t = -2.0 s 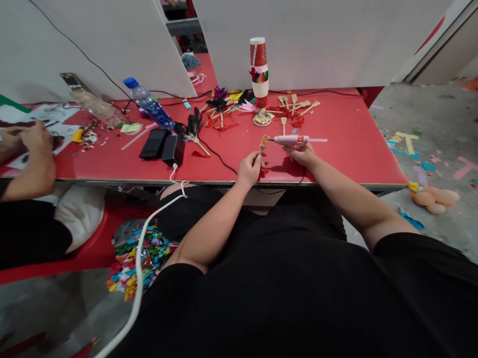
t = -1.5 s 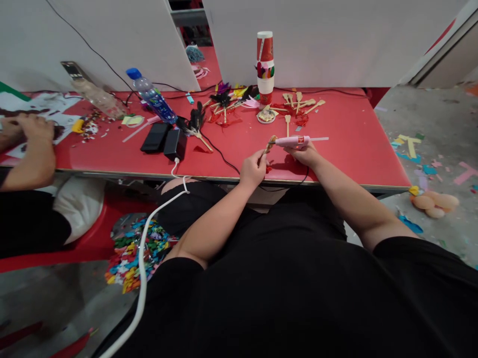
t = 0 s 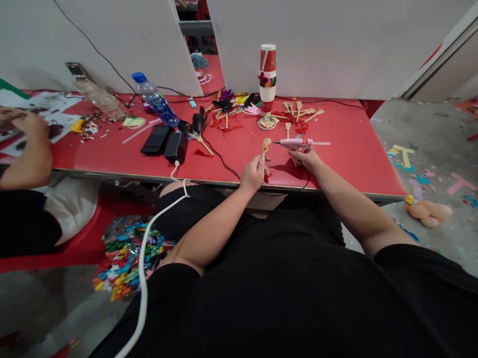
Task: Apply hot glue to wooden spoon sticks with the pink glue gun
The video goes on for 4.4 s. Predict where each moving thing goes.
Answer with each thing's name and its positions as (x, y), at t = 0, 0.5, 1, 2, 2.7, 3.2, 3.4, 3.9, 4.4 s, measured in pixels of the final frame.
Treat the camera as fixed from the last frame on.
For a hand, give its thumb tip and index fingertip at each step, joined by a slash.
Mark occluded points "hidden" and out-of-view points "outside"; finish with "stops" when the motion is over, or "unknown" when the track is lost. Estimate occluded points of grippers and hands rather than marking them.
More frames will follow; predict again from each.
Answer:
pink hot glue gun: (297, 144) (298, 144) (294, 148) (301, 144) (292, 150) stops
right hand: (284, 152)/(290, 155) (287, 151)/(288, 151) (279, 152)/(279, 149) (285, 146)/(288, 152) (279, 153)/(275, 148) (280, 155)/(276, 150) (280, 156)/(275, 151) (280, 152)/(277, 148) (282, 152)/(279, 146)

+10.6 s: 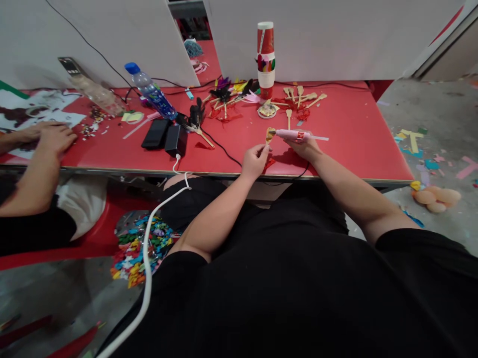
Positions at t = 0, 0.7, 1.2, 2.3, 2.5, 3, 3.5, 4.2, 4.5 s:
pink hot glue gun: (294, 135) (292, 140) (300, 132) (301, 125) (299, 127) (295, 126) (287, 131) (290, 134) (289, 134)
wooden spoon stick: (268, 140) (266, 142) (269, 144) (282, 153) (283, 156) (282, 162) (281, 169) (279, 158) (283, 158)
left hand: (271, 145)/(271, 152) (270, 146)/(270, 151) (271, 149)/(271, 148) (284, 158)/(280, 161) (286, 159)/(281, 161) (286, 159)/(287, 156) (283, 158)/(285, 156) (279, 152)/(277, 154) (281, 156)/(280, 151)
right hand: (281, 140)/(279, 135) (277, 146)/(276, 143) (284, 134)/(283, 131) (285, 144)/(282, 135) (285, 146)/(282, 137) (277, 141)/(279, 133) (272, 149)/(277, 142) (281, 153)/(277, 140) (282, 151)/(278, 140)

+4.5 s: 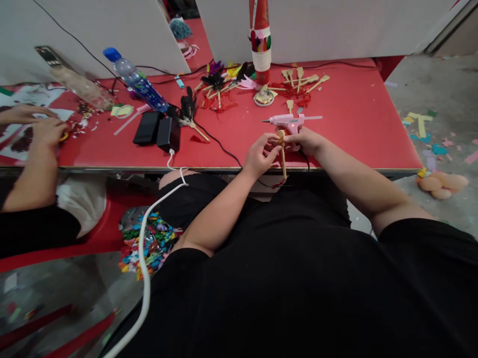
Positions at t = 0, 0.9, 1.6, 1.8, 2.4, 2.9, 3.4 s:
left hand: (280, 146)/(278, 140) (278, 145)/(277, 146) (275, 136)/(274, 135) (280, 141)/(276, 137) (276, 145)/(273, 146) (276, 141)/(274, 143) (276, 146)/(272, 148)

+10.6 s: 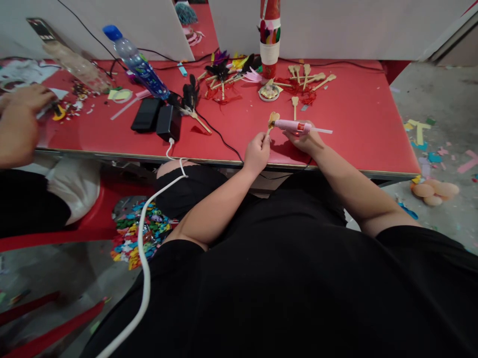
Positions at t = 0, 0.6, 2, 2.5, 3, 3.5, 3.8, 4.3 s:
right hand: (278, 132)/(286, 135) (278, 133)/(284, 134) (280, 135)/(282, 133) (279, 134)/(278, 130) (279, 135)/(279, 130) (284, 127)/(286, 128) (281, 130)/(279, 128) (282, 128)/(285, 128)

